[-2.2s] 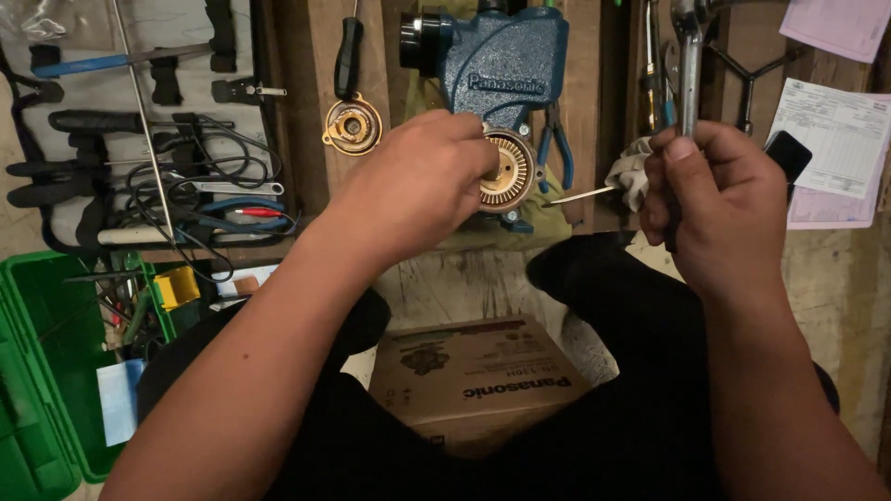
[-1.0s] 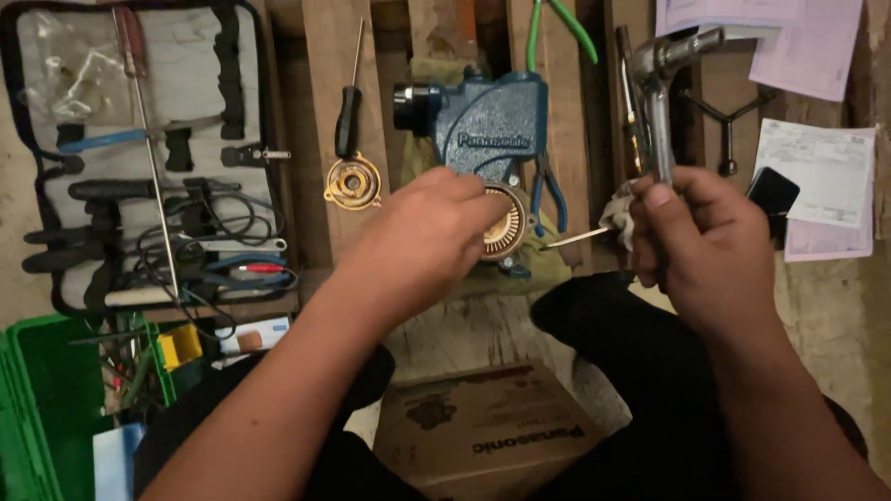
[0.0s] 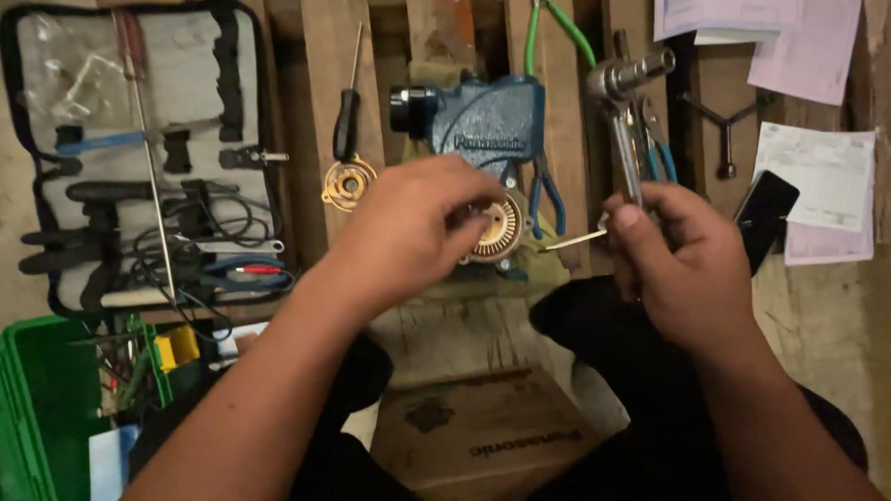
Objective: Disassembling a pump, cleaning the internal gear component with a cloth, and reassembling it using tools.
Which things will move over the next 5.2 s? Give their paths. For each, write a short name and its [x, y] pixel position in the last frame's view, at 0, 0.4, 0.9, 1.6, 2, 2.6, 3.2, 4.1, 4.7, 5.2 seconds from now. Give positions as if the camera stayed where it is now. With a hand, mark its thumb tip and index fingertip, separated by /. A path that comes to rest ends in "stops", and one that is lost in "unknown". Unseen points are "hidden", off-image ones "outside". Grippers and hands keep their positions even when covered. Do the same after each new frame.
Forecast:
chrome ratchet wrench with socket: [626, 156] [626, 153] [626, 155] [553, 239] [535, 241] [541, 238] [541, 238] [529, 241] [540, 238] [530, 231]
left hand: [485, 218]/[501, 201] [480, 210]/[503, 182] [482, 218]/[510, 176] [503, 226]/[498, 220] [499, 221]/[496, 216] [498, 219]/[494, 218] [501, 219]/[494, 217] [497, 222]/[488, 222] [497, 220]/[496, 216] [495, 220]/[496, 215]
right hand: [621, 209]/[610, 210] [622, 207]/[608, 205] [623, 207]/[609, 206] [570, 292]/[562, 268] [538, 287]/[540, 260] [541, 284]/[541, 260] [540, 282]/[545, 263] [542, 285]/[542, 266] [549, 277]/[546, 254] [548, 270]/[545, 254]

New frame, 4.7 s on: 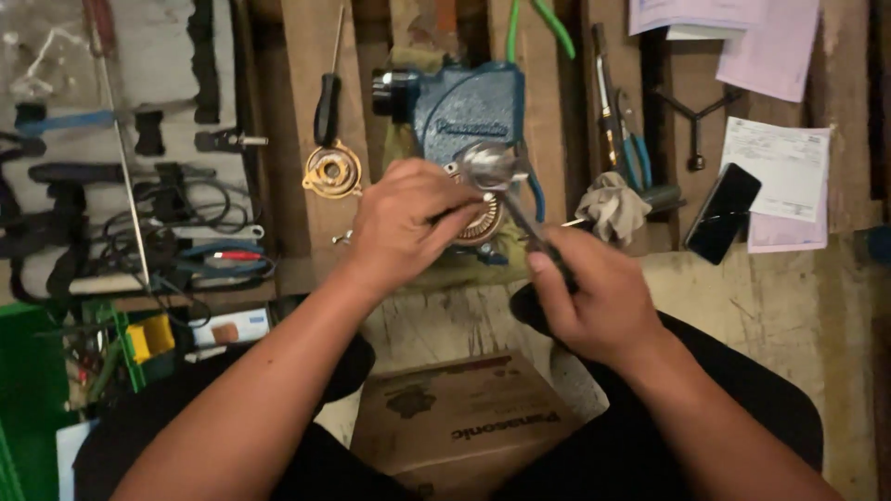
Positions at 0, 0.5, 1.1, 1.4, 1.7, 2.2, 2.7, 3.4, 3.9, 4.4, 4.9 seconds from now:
chrome ratchet wrench with socket: [523, 223] [514, 215] [557, 169] [560, 165] [553, 172] [537, 191] [505, 223] [507, 216] [534, 192] stops
long silver bolt: [487, 198] [474, 190] [458, 180] [458, 183] [463, 190] [470, 197] hidden hidden [468, 192] stops
left hand: [483, 204]/[481, 201] [481, 205]/[482, 199] [458, 196]/[467, 190] [459, 199]/[466, 195] [459, 201]/[469, 198] [466, 206]/[472, 201] stops
right hand: [532, 260]/[529, 239] [531, 253]/[529, 238] [565, 213]/[553, 208] [570, 207]/[556, 203] [561, 210]/[552, 204] [547, 237]/[544, 224] [525, 264]/[521, 242] [524, 260]/[525, 238] [547, 240]/[540, 222] [550, 228]/[544, 223] [550, 227]/[541, 223]

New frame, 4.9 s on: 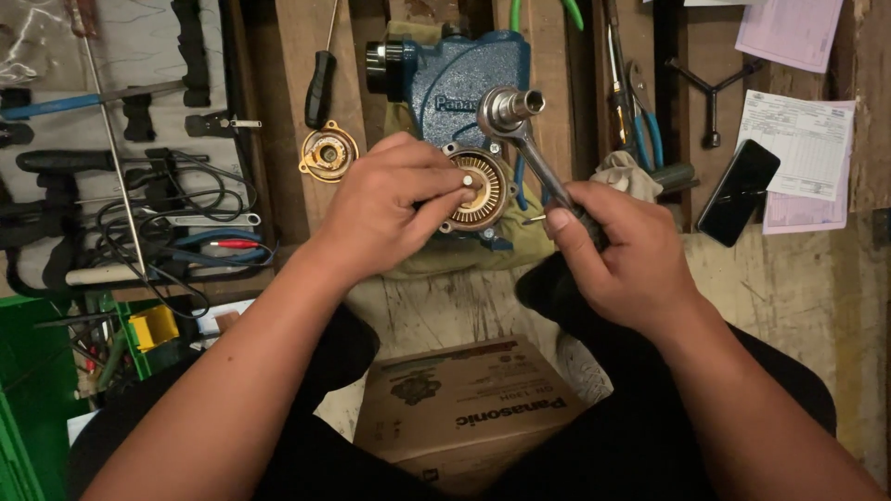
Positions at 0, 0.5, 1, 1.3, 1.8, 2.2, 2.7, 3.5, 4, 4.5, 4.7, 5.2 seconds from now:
chrome ratchet wrench with socket: [543, 170] [544, 168] [541, 184] [515, 219] [514, 213] [524, 211] [502, 135] [469, 172] [608, 62] [602, 143] [570, 142] [561, 137]
long silver bolt: [468, 181] [465, 175] [481, 195] hidden hidden hidden [394, 114] [265, 47] [234, 125] hidden hidden hidden
left hand: [465, 189]/[472, 186] [465, 190]/[469, 191] [473, 194]/[475, 196] [476, 193]/[467, 202] [476, 193]/[476, 195] [477, 194]/[480, 193] [397, 123]/[400, 139] [278, 62]/[296, 79] [238, 136]/[231, 132] [327, 209]/[326, 206] [322, 202]/[319, 207] [322, 202]/[323, 207]
right hand: [556, 210]/[547, 206] [558, 210]/[549, 204] [553, 232]/[549, 214] [527, 262]/[529, 242] [530, 256]/[527, 240] [530, 251]/[529, 235] [481, 194]/[501, 179] [467, 196]/[486, 188] [563, 119]/[587, 117] [591, 179]/[609, 172] [569, 181]/[590, 166] [556, 180]/[573, 161]

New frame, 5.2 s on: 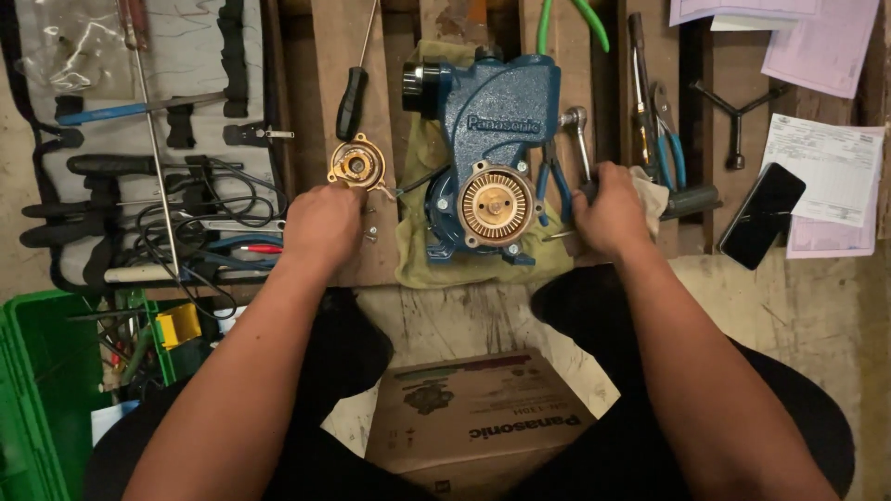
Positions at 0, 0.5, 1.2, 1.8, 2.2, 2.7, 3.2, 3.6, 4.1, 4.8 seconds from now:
chrome ratchet wrench with socket: [583, 156] [582, 157] [576, 137] stops
crumpled beige rag: [650, 196] [650, 196] [656, 181] [659, 173] [651, 164] [638, 151] [576, 218] stops
large dark-handled flat screwdriver: [685, 202] [685, 202] [685, 202] [685, 202] [685, 202] [685, 202] [656, 222] [644, 230] [653, 252] [604, 188]
left hand: [347, 211]/[348, 216] [356, 210]/[356, 209] [388, 234]/[380, 221] [397, 233]/[383, 224] [394, 229]/[380, 220] [402, 221]/[385, 214] [417, 214]/[401, 211] [427, 204]/[412, 197] [441, 208]/[433, 186] [474, 269]/[469, 189]
right hand: [576, 197]/[594, 179] [574, 199]/[591, 177] [567, 174]/[582, 162] [635, 164]/[636, 159] [585, 146]/[596, 152] [647, 118]/[657, 141] [621, 186]/[621, 157] [630, 232]/[628, 222] [663, 258]/[651, 254] [576, 160]/[522, 198]

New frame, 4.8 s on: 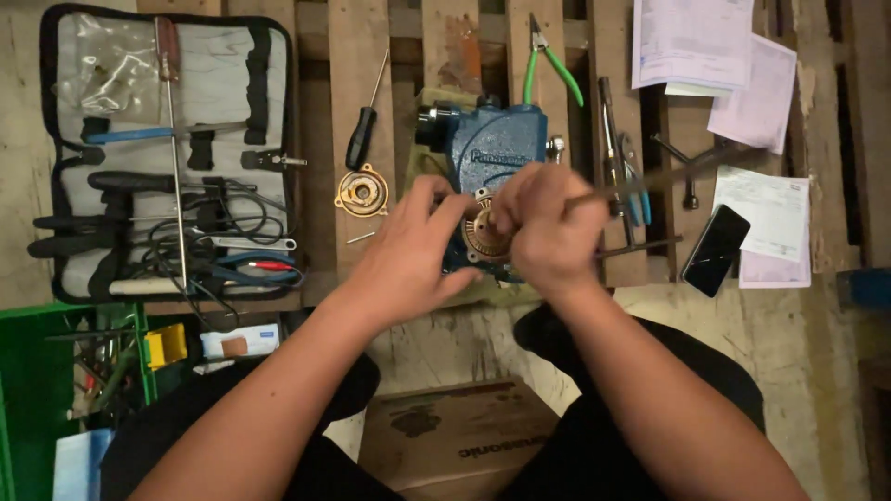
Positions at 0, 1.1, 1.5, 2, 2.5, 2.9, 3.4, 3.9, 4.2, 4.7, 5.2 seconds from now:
large dark-handled flat screwdriver: [592, 199] [493, 228] [629, 212] [535, 223] [501, 234] [496, 239] [495, 237] [608, 214] [572, 197] [501, 235] [499, 233]
left hand: [474, 280]/[471, 209] [440, 272]/[426, 209] [447, 273]/[431, 220] [438, 273]/[428, 211] [436, 271]/[423, 221] [436, 271]/[423, 223] [435, 270]/[422, 225] [440, 268]/[423, 225] [437, 266]/[418, 221] stops
right hand: [568, 178]/[522, 211] [493, 240]/[490, 223] [665, 174]/[613, 223] [506, 230]/[493, 205] [490, 228]/[513, 225] [491, 240]/[508, 223] [491, 239]/[506, 226] [665, 176]/[612, 207] [555, 162]/[528, 190] [499, 238]/[503, 222] [498, 244]/[509, 225]

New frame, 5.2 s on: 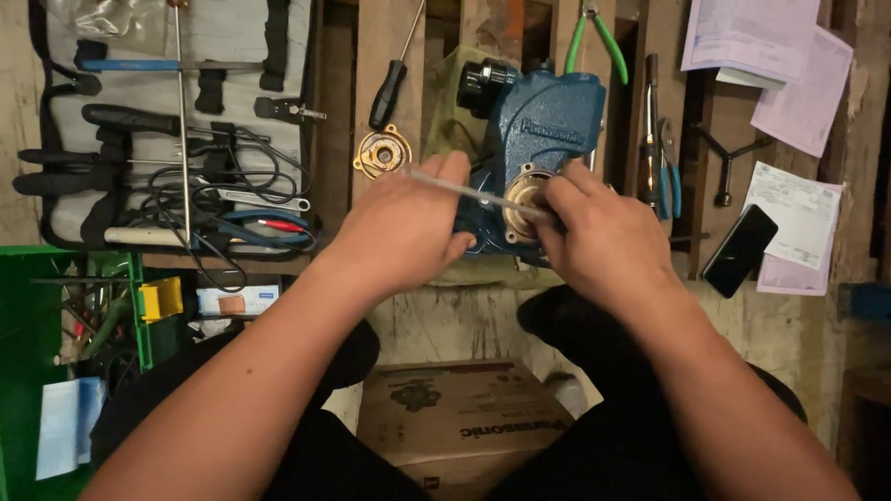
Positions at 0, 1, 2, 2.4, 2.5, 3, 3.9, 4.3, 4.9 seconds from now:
large dark-handled flat screwdriver: [543, 214] [538, 227] [534, 215] [535, 219] [538, 214] [658, 199] [548, 223] [541, 224] [540, 220]
right hand: [536, 227]/[550, 207] [533, 232]/[542, 204] [525, 217]/[553, 210] [532, 228]/[548, 205] [531, 211]/[553, 209] [652, 162]/[614, 193] [535, 221]/[540, 195] [529, 214]/[539, 205] [532, 218]/[551, 210]

